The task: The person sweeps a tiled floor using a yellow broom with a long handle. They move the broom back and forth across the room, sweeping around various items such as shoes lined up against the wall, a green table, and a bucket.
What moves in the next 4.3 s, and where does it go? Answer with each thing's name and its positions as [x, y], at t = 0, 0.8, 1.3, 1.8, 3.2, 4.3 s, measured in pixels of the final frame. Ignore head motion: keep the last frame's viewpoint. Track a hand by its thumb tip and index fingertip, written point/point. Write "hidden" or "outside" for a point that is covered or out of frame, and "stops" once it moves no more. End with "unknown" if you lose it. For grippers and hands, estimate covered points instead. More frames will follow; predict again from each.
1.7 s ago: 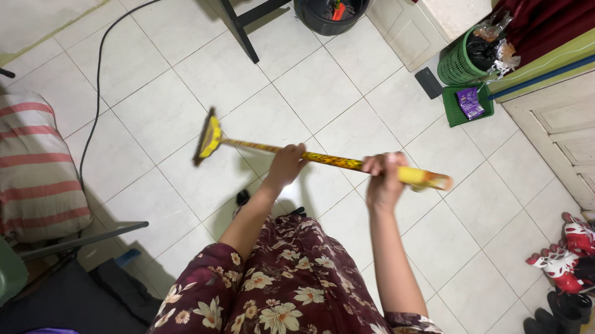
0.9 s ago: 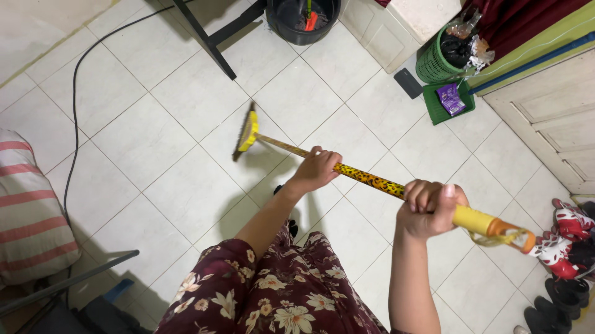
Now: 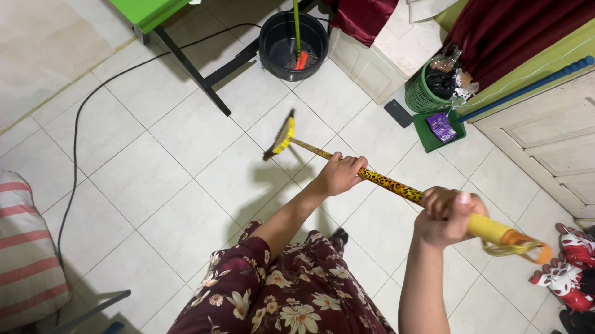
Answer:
yellow long-handled broom: [366, 173] [355, 183] [322, 190] [258, 237] [341, 213] [372, 187]
left hand: [364, 178]/[361, 168] [354, 182]/[349, 175] [323, 190]/[312, 182] [264, 231]/[254, 223] [344, 207]/[336, 197] [368, 184]/[360, 179]
right hand: [463, 195]/[454, 214] [443, 164]/[444, 184] [413, 161]/[416, 180] [305, 209]/[315, 226] [426, 203]/[431, 219] [462, 185]/[460, 196]

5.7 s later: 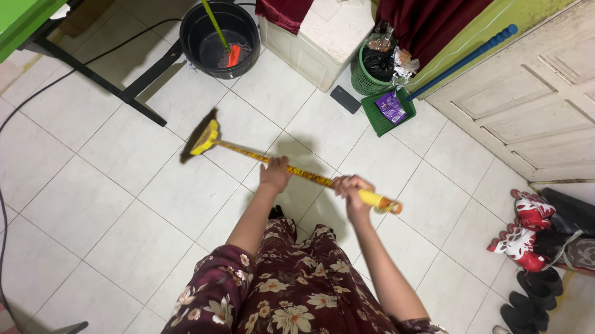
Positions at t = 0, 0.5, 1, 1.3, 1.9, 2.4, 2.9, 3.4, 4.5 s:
yellow long-handled broom: [294, 170] [362, 173] [322, 176] [344, 193] [365, 223] [342, 243] [297, 251] [296, 254] [346, 231]
left hand: [291, 174]/[285, 158] [358, 179]/[360, 165] [318, 176]/[311, 165] [336, 193]/[332, 184] [356, 220]/[347, 211] [339, 238]/[331, 231] [298, 246]/[288, 241] [301, 249]/[297, 239] [344, 229]/[339, 219]
right hand: [349, 184]/[350, 192] [430, 201]/[430, 220] [382, 193]/[379, 204] [410, 219]/[414, 230] [454, 245]/[456, 259] [417, 258]/[419, 275] [368, 261]/[370, 273] [363, 271]/[367, 290] [429, 246]/[432, 262]

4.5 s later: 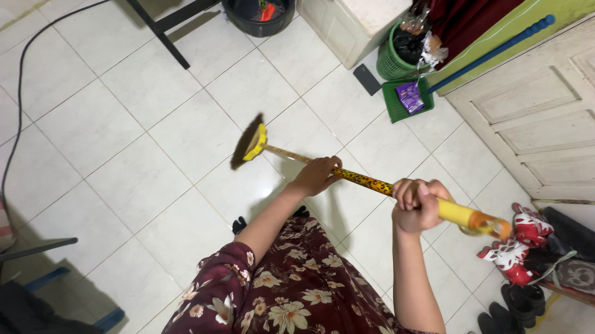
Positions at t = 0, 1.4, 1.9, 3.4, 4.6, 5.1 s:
yellow long-handled broom: [342, 173] [305, 99] [294, 97] [329, 132] [220, 170] [176, 187]
left hand: [341, 178]/[338, 169] [303, 111]/[299, 103] [294, 108]/[294, 101] [330, 140]/[320, 135] [228, 173]/[222, 169] [198, 184]/[191, 174]
right hand: [425, 187]/[424, 205] [379, 96]/[381, 115] [344, 97]/[344, 120] [409, 131]/[410, 148] [263, 149]/[274, 166] [210, 165]/[226, 181]

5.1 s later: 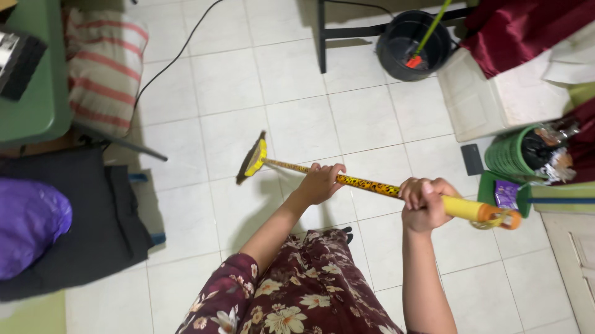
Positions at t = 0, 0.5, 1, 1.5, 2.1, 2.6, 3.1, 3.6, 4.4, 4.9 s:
yellow long-handled broom: [345, 179] [265, 195] [301, 183] [291, 179] [356, 166] [379, 167] [316, 156] [314, 144] [328, 156] [376, 149]
left hand: [344, 183]/[343, 172] [266, 196]/[261, 189] [307, 185]/[303, 174] [291, 181]/[286, 173] [350, 169]/[343, 160] [370, 170]/[365, 162] [309, 158]/[303, 155] [314, 152]/[309, 147] [326, 165]/[324, 158] [366, 156]/[364, 148]
right hand: [430, 184]/[431, 204] [318, 182]/[325, 197] [384, 178]/[388, 196] [345, 181]/[349, 198] [443, 171]/[443, 188] [470, 173]/[470, 189] [392, 154]/[392, 167] [383, 145]/[383, 162] [390, 166]/[383, 184] [445, 169]/[436, 186]

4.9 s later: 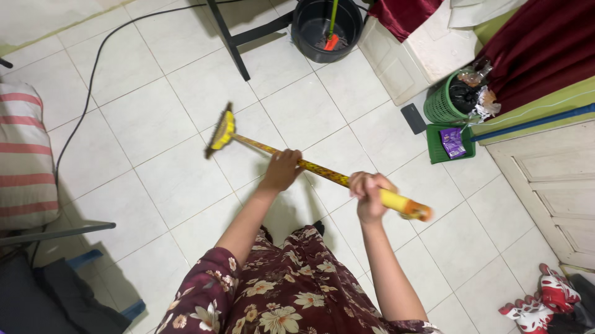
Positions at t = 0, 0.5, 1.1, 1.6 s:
yellow long-handled broom: [307, 165] [384, 182] [339, 166] [411, 159]
left hand: [304, 168]/[300, 160] [373, 186]/[370, 179] [331, 169]/[329, 159] [397, 167]/[396, 159]
right hand: [369, 178]/[367, 195] [472, 204]/[462, 221] [396, 182]/[396, 197] [523, 190]/[511, 202]

